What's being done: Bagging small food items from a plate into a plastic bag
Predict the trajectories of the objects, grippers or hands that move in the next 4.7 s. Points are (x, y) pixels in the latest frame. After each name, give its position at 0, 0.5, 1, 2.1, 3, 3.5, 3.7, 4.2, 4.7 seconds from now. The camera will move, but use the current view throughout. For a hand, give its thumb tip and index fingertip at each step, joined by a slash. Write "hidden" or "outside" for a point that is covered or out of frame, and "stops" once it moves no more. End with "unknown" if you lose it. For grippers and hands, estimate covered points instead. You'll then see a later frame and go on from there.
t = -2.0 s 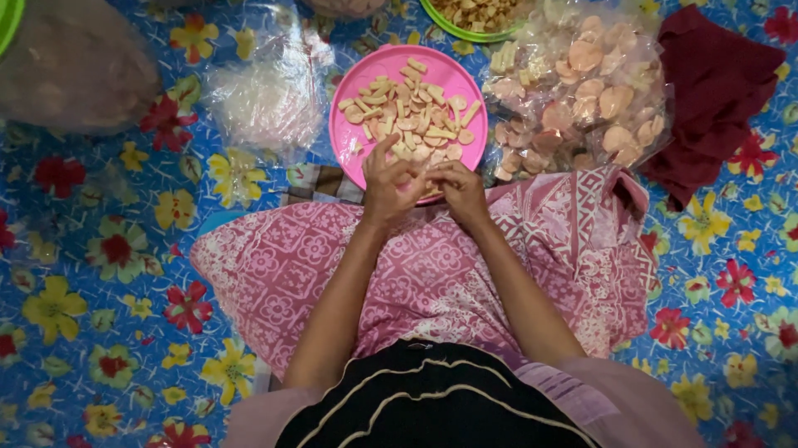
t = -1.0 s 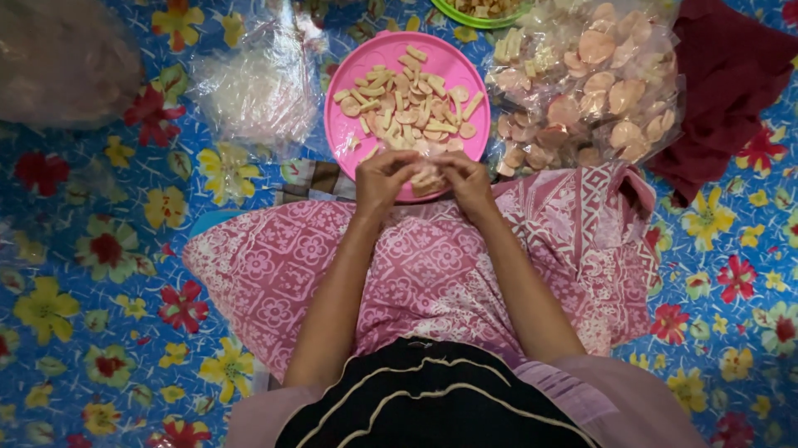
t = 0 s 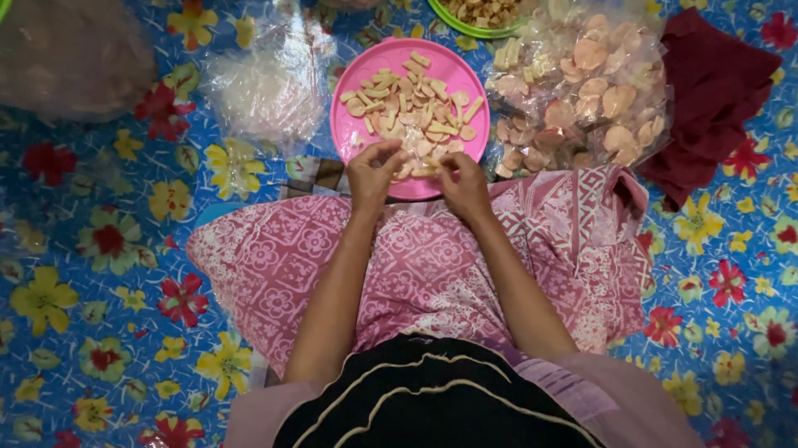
left hand: (407, 154)/(397, 139) (419, 164)/(411, 147) (420, 157)/(412, 139) (428, 166)/(422, 145) (424, 170)/(426, 166) (431, 168)/(431, 158) (428, 169)/(429, 165) stops
right hand: (432, 175)/(434, 164) (442, 160)/(446, 148) (442, 157)/(443, 149) (435, 164)/(438, 154) (440, 165)/(442, 156) (431, 166)/(437, 157) stops

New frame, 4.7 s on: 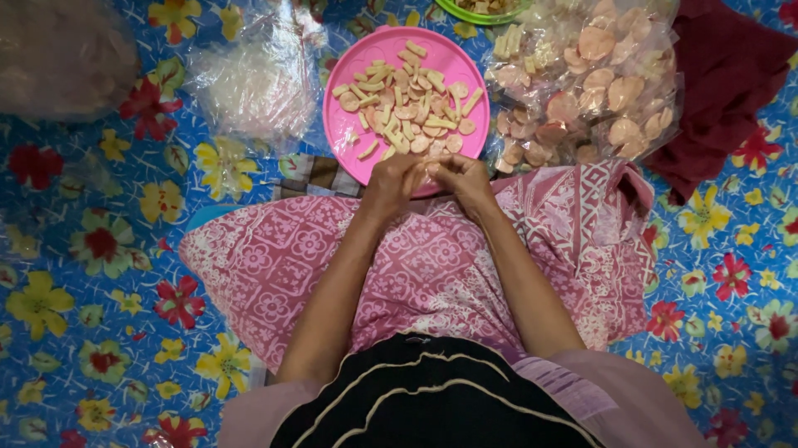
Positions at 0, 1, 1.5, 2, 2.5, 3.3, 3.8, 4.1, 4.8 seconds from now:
left hand: (424, 169)/(426, 166) (420, 163)/(400, 123) (417, 165)/(415, 154) (411, 160)/(411, 154) (419, 162)/(418, 157) (417, 163)/(417, 157) (417, 159)/(416, 156) (418, 158)/(418, 154) (397, 151)/(403, 157)
right hand: (429, 167)/(432, 156) (436, 165)/(454, 140) (432, 170)/(438, 150) (426, 174)/(430, 155) (429, 166)/(426, 156) (425, 180)/(427, 173) (430, 168)/(437, 158) stops

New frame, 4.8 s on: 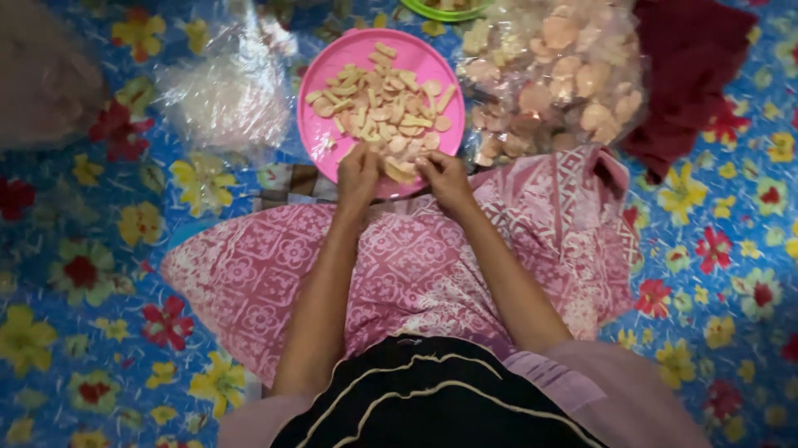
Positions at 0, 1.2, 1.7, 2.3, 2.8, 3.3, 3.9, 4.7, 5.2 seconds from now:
small clear plastic bag with snack sticks: (399, 167) (617, 74) stops
small clear plastic bag for snacks: hidden hidden hidden hidden hidden (342, 127) (403, 155) (411, 170) (408, 178)
left hand: (373, 152)/(379, 156) (378, 159)/(378, 162) (274, 141)/(255, 126) (299, 139)/(267, 128) (304, 136)/(284, 119) (342, 138)/(338, 122) (385, 153)/(384, 137) (410, 164)/(409, 149) (411, 171)/(410, 164)
right hand: (417, 158)/(413, 159) (495, 128)/(503, 114) (424, 154)/(424, 145) (420, 154)/(421, 145) (421, 153)/(422, 144) (424, 152)/(422, 144) (426, 160)/(425, 149) (413, 162)/(415, 155) (409, 176)/(411, 173)

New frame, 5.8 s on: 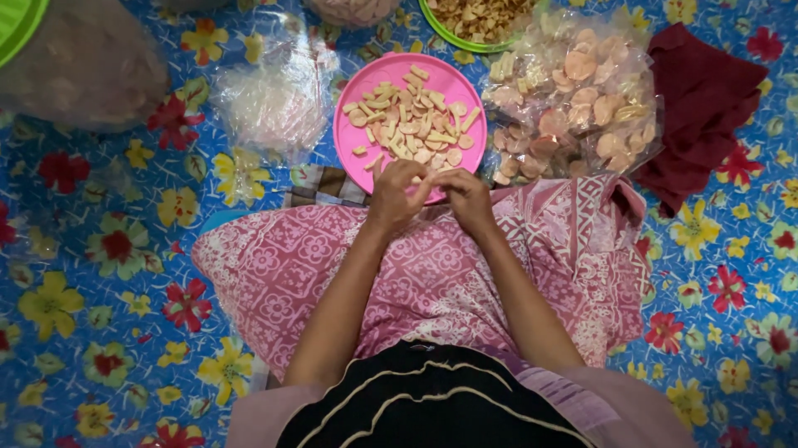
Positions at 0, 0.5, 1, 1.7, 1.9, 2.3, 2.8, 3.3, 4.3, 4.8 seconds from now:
small clear plastic bag for snacks: (428, 185) (430, 171) (434, 168) (432, 165) (435, 165) (436, 169) (434, 172) (434, 169) (423, 163) (432, 171)
left hand: (434, 181)/(427, 181) (414, 164)/(419, 155) (432, 181)/(433, 159) (426, 169)/(422, 149) (424, 174)/(424, 152) (425, 179)/(427, 157) (430, 180)/(431, 157) (430, 178)/(432, 155) (407, 155)/(404, 139) (422, 171)/(420, 153)
right hand: (446, 186)/(433, 184) (448, 183)/(441, 175) (444, 182)/(437, 171) (453, 163)/(460, 154) (448, 159)/(453, 151) (449, 164)/(454, 158) (440, 173)/(442, 165) (441, 170)/(444, 162) (438, 168)/(443, 155) (447, 165)/(451, 158)

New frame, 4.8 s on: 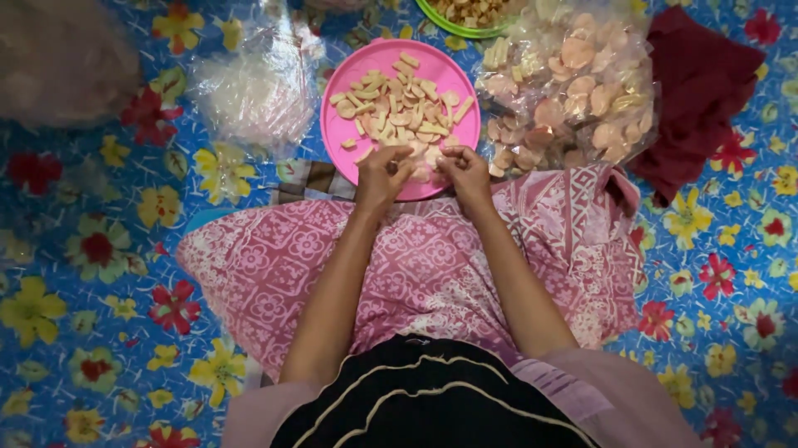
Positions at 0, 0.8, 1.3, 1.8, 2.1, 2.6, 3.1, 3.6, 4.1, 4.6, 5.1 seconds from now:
small clear plastic bag for snacks: (424, 165) (422, 168) (420, 163) (418, 164) (413, 166) (417, 174) (417, 177) (421, 166) (719, 42) hidden hidden
left hand: (413, 165)/(412, 147) (419, 172)/(417, 154) (411, 159)/(404, 127) (412, 160)/(408, 135) (408, 154)/(403, 131) (420, 162)/(413, 150) (413, 158)/(407, 158) (397, 143)/(402, 146) (406, 143)/(409, 139) (402, 144)/(404, 138) (244, 128)/(240, 119)
right hand: (439, 159)/(443, 150) (431, 164)/(433, 153) (428, 164)/(432, 146) (426, 170)/(423, 141) (419, 168)/(422, 144) (419, 170)/(420, 165) (424, 176)/(425, 173) (440, 170)/(439, 168) (718, 69)/(725, 63) (493, 129)/(488, 117) (430, 168)/(428, 160)

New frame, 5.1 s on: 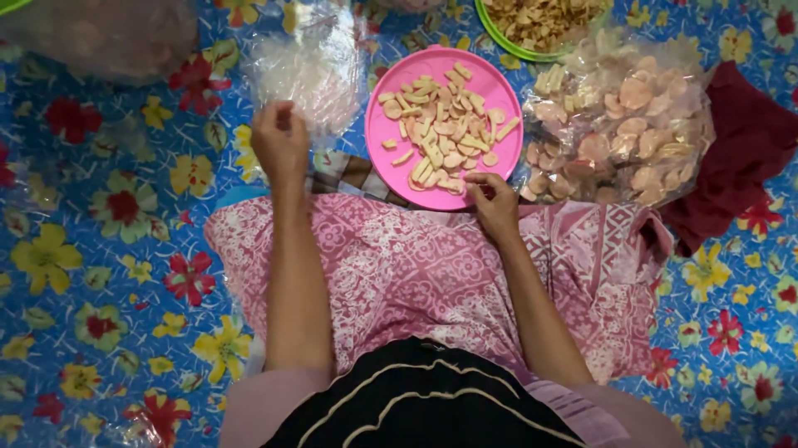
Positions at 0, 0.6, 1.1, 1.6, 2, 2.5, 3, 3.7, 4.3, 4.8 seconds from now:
small empty clear plastic bag: hidden hidden hidden hidden hidden (429, 135) (456, 158) (457, 165) (453, 175) (466, 183)
left hand: (294, 116)/(292, 106) (325, 120)/(314, 113) (310, 99)/(299, 82) (286, 73)/(279, 64) (310, 97)/(304, 96) (390, 130)/(388, 125) (427, 156)/(413, 133) (417, 169)/(418, 134) (432, 169)/(437, 157) (444, 193)/(445, 170)
right hand: (467, 184)/(467, 176) (460, 186)/(458, 177) (461, 183)/(459, 174) (461, 181)/(459, 176) (462, 183)/(461, 175) (471, 178)/(467, 170) (481, 175)/(478, 174) (499, 169)/(497, 173) (492, 180)/(533, 156) (482, 183)/(483, 183)

